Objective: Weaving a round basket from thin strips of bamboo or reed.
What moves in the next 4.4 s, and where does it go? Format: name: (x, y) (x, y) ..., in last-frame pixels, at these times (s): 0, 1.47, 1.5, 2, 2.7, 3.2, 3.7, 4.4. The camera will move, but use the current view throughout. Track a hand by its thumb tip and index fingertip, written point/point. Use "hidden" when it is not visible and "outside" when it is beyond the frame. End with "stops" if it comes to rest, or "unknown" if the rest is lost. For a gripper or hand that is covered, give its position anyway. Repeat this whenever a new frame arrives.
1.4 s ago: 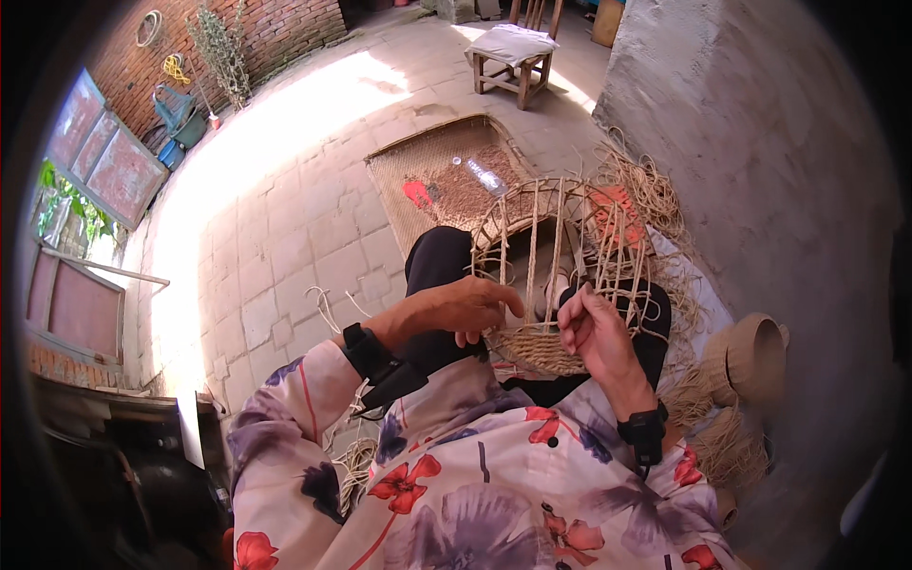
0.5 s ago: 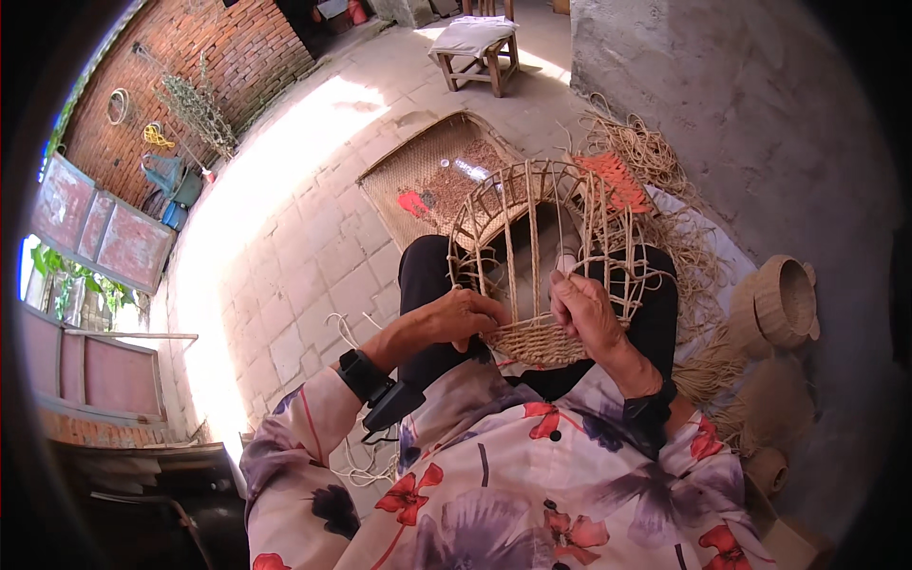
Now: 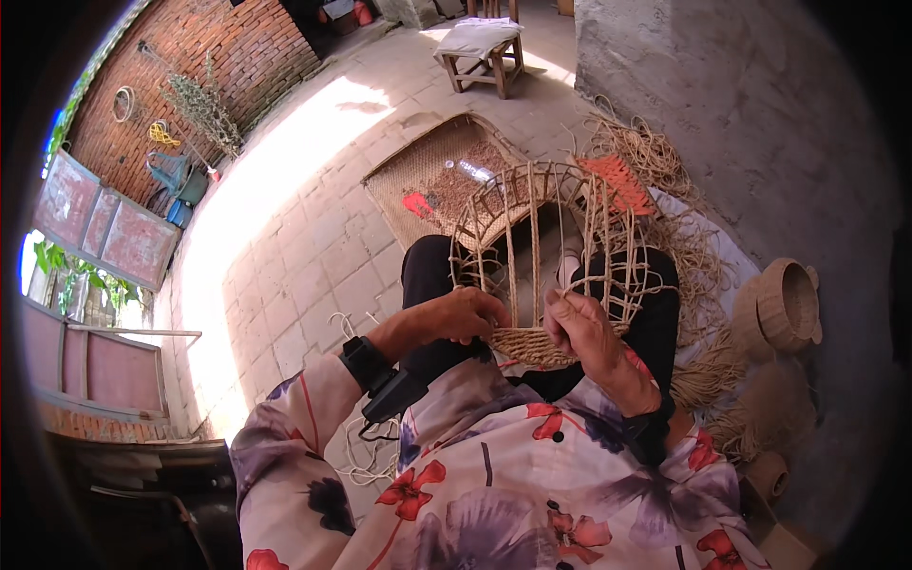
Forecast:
thin reed weaving strand: (536, 329) (556, 234) (556, 236) (553, 272) (604, 242) (546, 286) (579, 269) (639, 313)
left hand: (491, 336)/(503, 331) (527, 321)/(516, 322) (527, 322)/(517, 322) (472, 312)/(484, 304) (556, 317)/(550, 312) (558, 318)/(553, 314) (575, 327)/(585, 311) (584, 315)/(581, 311)
right hand: (551, 294)/(555, 336) (536, 256)/(534, 257) (532, 262)/(532, 260) (548, 283)/(544, 260) (634, 250)/(626, 255) (564, 298)/(563, 290) (614, 302)/(613, 276) (662, 305)/(638, 327)

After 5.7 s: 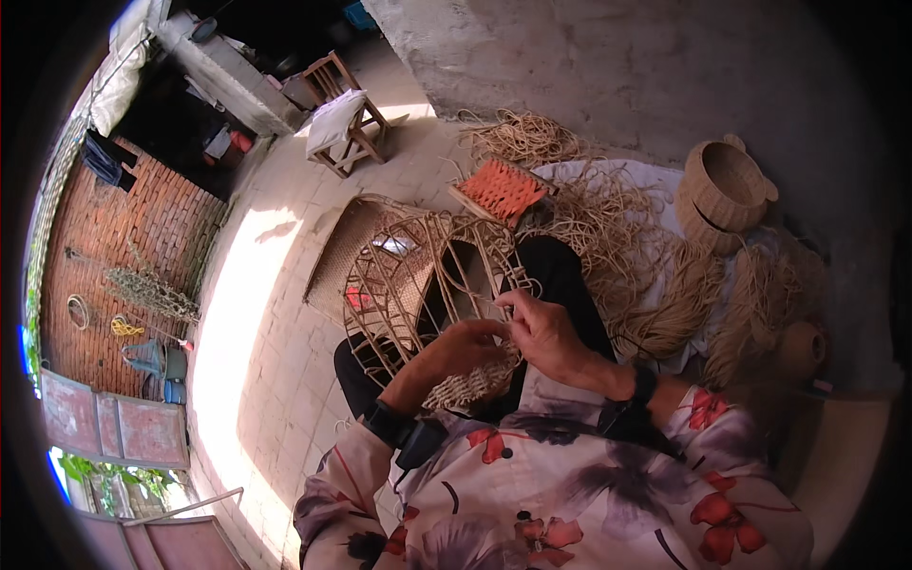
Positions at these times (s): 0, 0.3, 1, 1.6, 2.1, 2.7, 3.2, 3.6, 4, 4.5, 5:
thin reed weaving strand: (506, 309) (581, 280) (528, 333) (563, 321) (533, 332) (577, 283) (578, 303) (538, 308) (512, 306) (511, 303) (523, 317)
left hand: (503, 357)/(508, 341) (490, 346)/(497, 339) (488, 349)/(494, 340) (500, 322)/(525, 288) (497, 311)/(498, 285) (300, 243)/(289, 203) (506, 325)/(496, 320) (510, 318)/(510, 284) (507, 311)/(512, 268) (506, 314)/(512, 264) (498, 320)/(500, 284)
right hand: (506, 328)/(503, 300) (614, 242)/(598, 225) (534, 336)/(537, 332) (517, 331)/(522, 331) (540, 311)/(540, 299) (635, 221)/(631, 253) (626, 274)/(637, 296) (556, 305)/(561, 293) (525, 321)/(526, 315) (521, 321)/(518, 315) (539, 321)/(537, 316)

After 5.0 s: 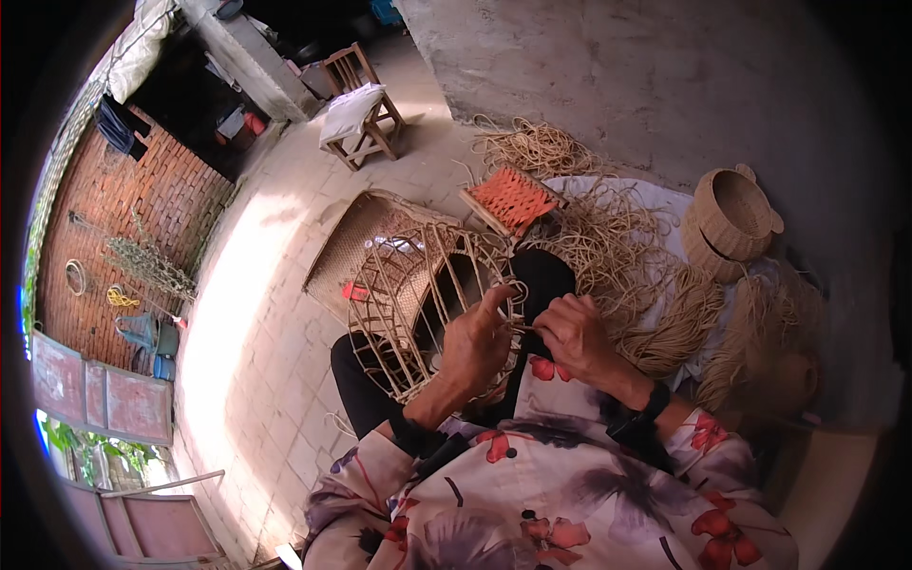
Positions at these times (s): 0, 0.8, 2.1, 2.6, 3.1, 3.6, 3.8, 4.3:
thin reed weaving strand: (527, 328) (515, 329) (409, 342) (444, 286) (473, 309) (457, 327) (458, 338) (424, 298)
left hand: (503, 328)/(508, 293) (416, 319)/(437, 309) (308, 326)/(322, 311) (431, 250)/(408, 205) (471, 315)/(472, 283) (429, 359)/(440, 350) (429, 365)/(437, 364) (413, 323)/(419, 325)
right hand: (543, 333)/(541, 328) (558, 313)/(558, 307) (514, 360)/(495, 343) (500, 366)/(498, 346) (504, 357)/(497, 342) (525, 339)/(503, 335) (511, 342)/(498, 339) (487, 378)/(468, 356)

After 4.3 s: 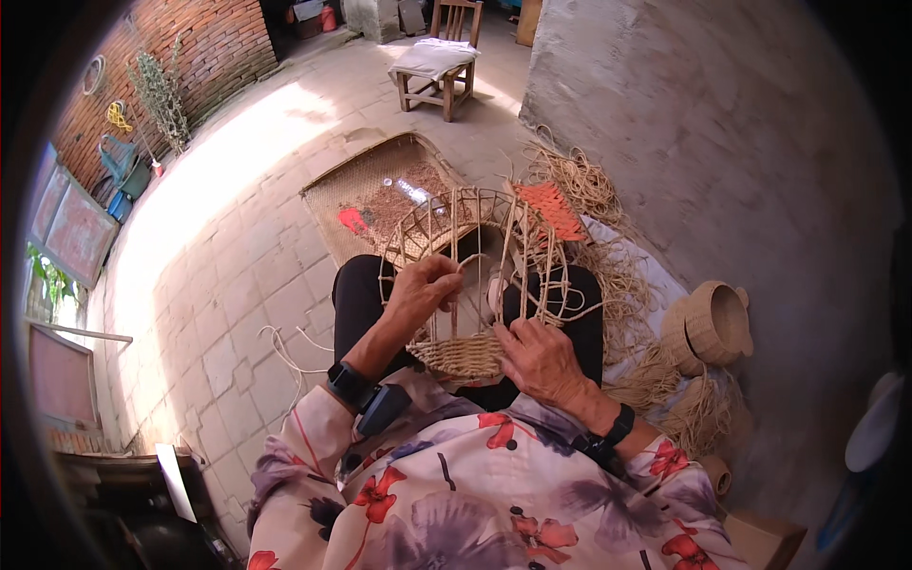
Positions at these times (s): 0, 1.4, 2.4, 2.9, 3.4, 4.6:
thin reed weaving strand: (482, 258) (458, 273) (354, 345) (429, 290) (362, 284) (320, 352)
left hand: (459, 277)/(460, 281) (449, 267)/(452, 264) (298, 321)/(297, 300) (402, 331)/(407, 326) (386, 328)/(384, 313) (412, 371)/(410, 337)
right hand: (506, 359)/(502, 332) (458, 368)/(454, 337) (431, 341)/(427, 334) (429, 338)/(430, 333) (429, 336)/(425, 328) (426, 350)/(433, 342)

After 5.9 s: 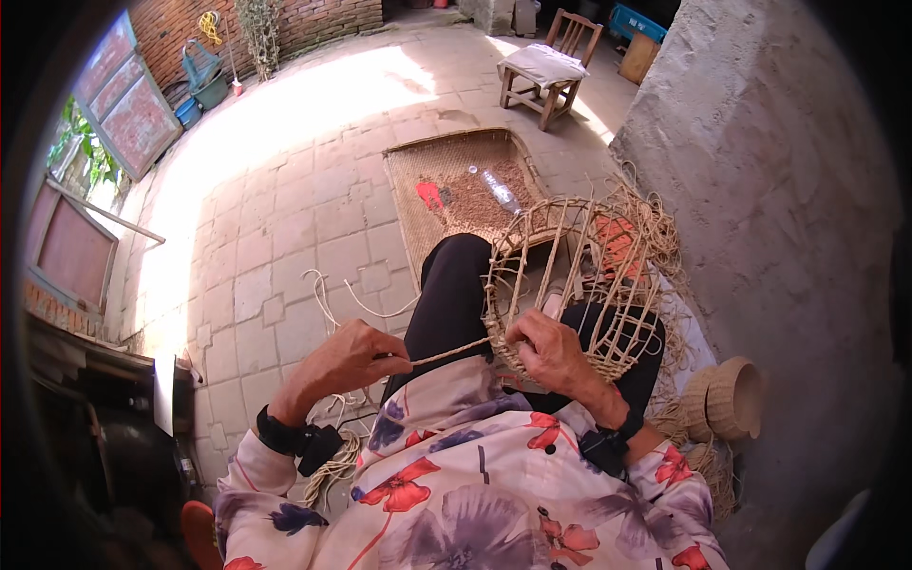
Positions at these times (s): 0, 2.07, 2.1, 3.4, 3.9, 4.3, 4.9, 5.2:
thin reed weaving strand: (445, 353) (451, 300) (457, 301) (482, 316) (464, 335) (513, 305) (550, 316) (566, 265)
left hand: (407, 366)/(400, 365) (503, 358)/(511, 329) (505, 361)/(513, 333) (481, 352)/(477, 339) (466, 319)/(457, 333) (461, 292)/(467, 294) (498, 328)/(497, 324) (500, 327)/(498, 323)
right hand: (524, 344)/(517, 336) (510, 341)/(506, 334) (510, 342)/(505, 335) (516, 359)/(506, 337) (515, 352)/(507, 332) (525, 319)/(527, 316) (603, 292)/(586, 297) (543, 265)/(526, 258)

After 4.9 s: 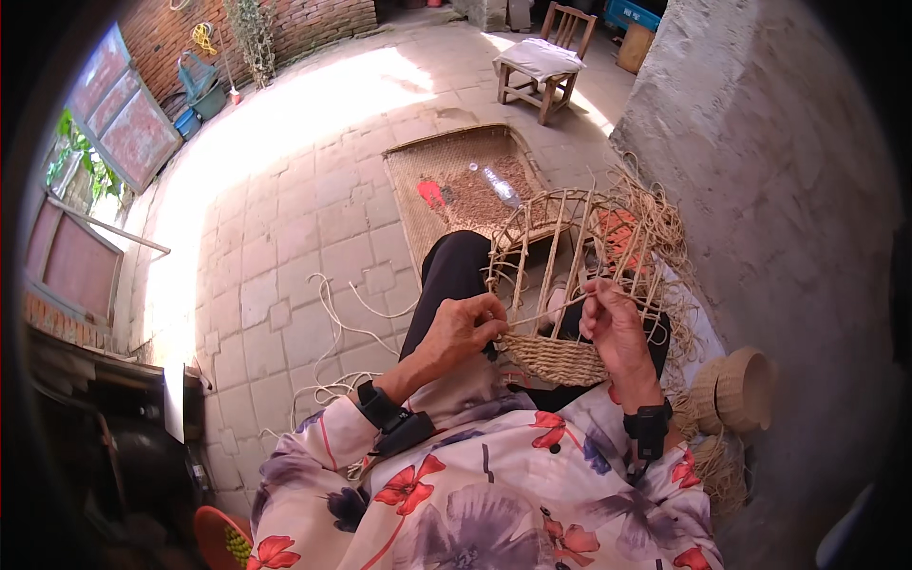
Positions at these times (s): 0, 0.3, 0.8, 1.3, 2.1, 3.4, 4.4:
thin reed weaving strand: (553, 311) (567, 258) (544, 316) (548, 298) (564, 341) (541, 277) (567, 294)
left hand: (501, 324)/(500, 320) (503, 322)/(501, 319) (490, 310)/(500, 304) (509, 295)/(519, 294) (497, 341)/(523, 321) (531, 338)/(531, 332) (561, 339)/(555, 331)
right hand: (606, 284)/(589, 290) (543, 259)/(527, 253) (532, 292)/(524, 279) (570, 320)/(565, 323) (612, 326)/(595, 338) (557, 318)/(560, 290) (584, 308)/(581, 303)

